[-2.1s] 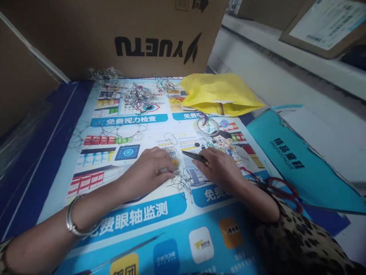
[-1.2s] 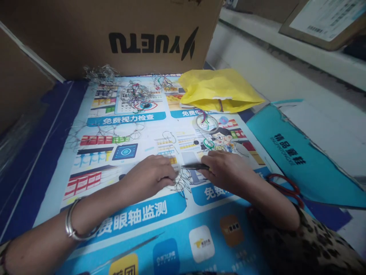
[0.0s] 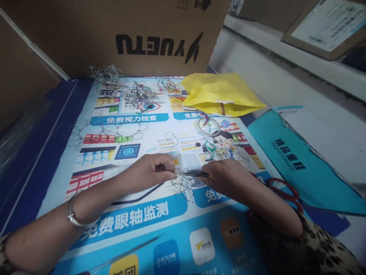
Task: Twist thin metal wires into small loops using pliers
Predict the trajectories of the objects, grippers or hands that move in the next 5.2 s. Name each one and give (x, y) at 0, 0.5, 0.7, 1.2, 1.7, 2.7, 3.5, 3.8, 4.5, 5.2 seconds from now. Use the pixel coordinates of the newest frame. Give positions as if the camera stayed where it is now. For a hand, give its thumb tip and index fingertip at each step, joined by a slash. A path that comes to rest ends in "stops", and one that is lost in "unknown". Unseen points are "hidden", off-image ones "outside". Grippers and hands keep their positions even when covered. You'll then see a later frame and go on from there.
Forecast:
yellow-handled pliers: (201, 174) (197, 173) (196, 172) (192, 171) (189, 172) (203, 162) (190, 182) (197, 163) (186, 172) (185, 169)
thin bent metal wire: (178, 173) (180, 172) (176, 169) (175, 158) (174, 160) (186, 173) (182, 170) (176, 153) stops
left hand: (176, 174)/(172, 177) (178, 173)/(182, 172) (176, 166)/(174, 174) (163, 150)/(164, 154) (165, 158)/(172, 157) (177, 179)/(184, 185) (180, 164)/(182, 172) (169, 155)/(172, 158) (164, 159)/(169, 155) (166, 158)/(172, 155)
right hand: (200, 177)/(209, 177) (197, 177)/(204, 177) (195, 175)/(201, 174) (192, 174)/(192, 190) (188, 174)/(194, 190) (189, 171)/(190, 176) (190, 174)/(184, 175) (191, 168)/(189, 180) (184, 171)/(184, 189) (184, 169)/(189, 189)

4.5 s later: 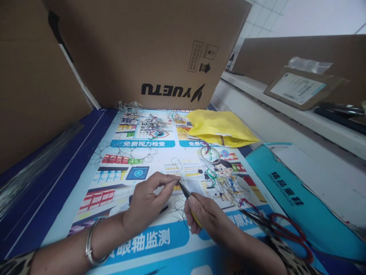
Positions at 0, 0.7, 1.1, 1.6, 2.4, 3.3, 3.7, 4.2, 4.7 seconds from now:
yellow-handled pliers: (189, 197) (189, 194) (189, 197) (190, 195) (190, 196) (194, 190) (192, 191) stops
left hand: (172, 183)/(176, 179) (174, 182)/(178, 179) (175, 181)/(178, 186) (176, 182)/(180, 188) (174, 184)/(178, 188) (175, 179)/(175, 190) (171, 178)/(172, 186) (171, 182)/(174, 188) (172, 182)/(175, 187)
right hand: (189, 196)/(187, 215) (188, 194)/(191, 216) (186, 199)/(193, 214) (188, 196)/(195, 213) (187, 198)/(192, 211) (192, 190)/(199, 208) (192, 193)/(197, 209) stops

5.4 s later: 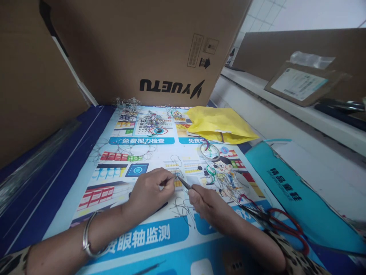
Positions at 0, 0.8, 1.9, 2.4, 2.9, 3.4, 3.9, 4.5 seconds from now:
left hand: (169, 181)/(172, 186) (169, 181)/(170, 188) (170, 180)/(171, 188) (170, 180)/(171, 189) (170, 179)/(174, 184) (169, 173)/(168, 181) (169, 174)/(172, 179) (167, 177)/(171, 183)
right hand: (189, 191)/(195, 204) (188, 191)/(195, 204) (189, 190)/(196, 205) (189, 191)/(194, 204) (186, 196)/(192, 202) (188, 190)/(194, 202) (184, 187)/(187, 200) (185, 190)/(190, 195)

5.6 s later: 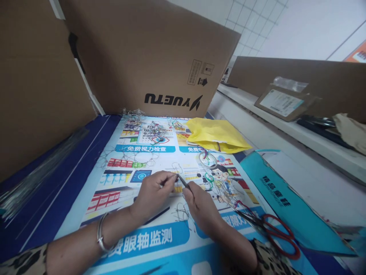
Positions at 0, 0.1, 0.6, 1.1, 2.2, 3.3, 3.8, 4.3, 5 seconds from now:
yellow-handled pliers: (187, 186) (187, 186) (187, 186) (187, 187) (187, 189) (198, 183) (201, 182) (199, 187) (200, 189)
left hand: (174, 177)/(176, 185) (174, 177)/(176, 185) (174, 177)/(176, 183) (175, 177)/(177, 182) (171, 177)/(174, 181) (169, 175)/(170, 178) (173, 171)/(175, 168) (177, 182)/(180, 180) (181, 209)/(184, 208)
right hand: (185, 189)/(187, 197) (185, 189)/(187, 197) (185, 189)/(186, 196) (185, 188)/(186, 196) (184, 191)/(186, 196) (197, 183)/(199, 200) (199, 180)/(201, 200) (200, 186)/(198, 210) (202, 185)/(194, 203)

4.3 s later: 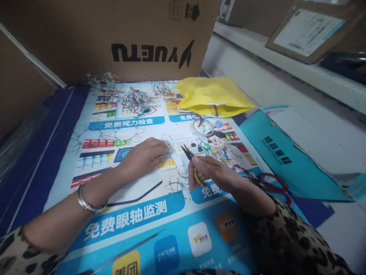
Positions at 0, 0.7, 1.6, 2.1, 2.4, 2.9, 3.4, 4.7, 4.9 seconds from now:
yellow-handled pliers: (191, 159) (193, 161) (193, 162) (196, 159) (193, 161) (197, 161) (193, 175) (186, 165) (184, 167)
thin bent metal wire: hidden hidden hidden (192, 193) (180, 175) (179, 171) (177, 168) (168, 154) (168, 155)
left hand: (167, 156)/(171, 154) (174, 182)/(178, 181) (194, 228)/(186, 234) (190, 206)/(190, 213) (173, 169)/(170, 174) (176, 163)/(176, 170) (175, 161)/(175, 161) (159, 158)/(162, 161) (159, 160)/(162, 162)
right hand: (192, 158)/(191, 182) (194, 156)/(187, 176) (193, 158)/(189, 181) (192, 163)/(192, 179) (187, 167)/(187, 182) (185, 168)/(186, 178) (181, 175)/(183, 178) (187, 168)/(187, 182) (184, 169)/(186, 182)

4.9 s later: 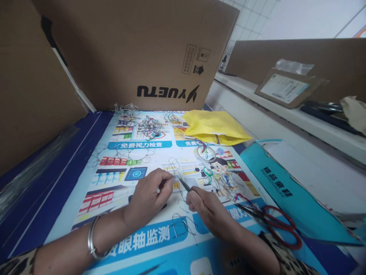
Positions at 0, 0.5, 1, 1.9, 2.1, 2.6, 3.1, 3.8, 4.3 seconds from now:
left hand: (169, 181)/(171, 183) (170, 182)/(171, 186) (174, 182)/(178, 178) (169, 174)/(172, 177) (171, 180)/(175, 178) (171, 179)/(174, 178) (171, 180)/(174, 180) (171, 181)/(174, 180) (171, 179)/(176, 183)

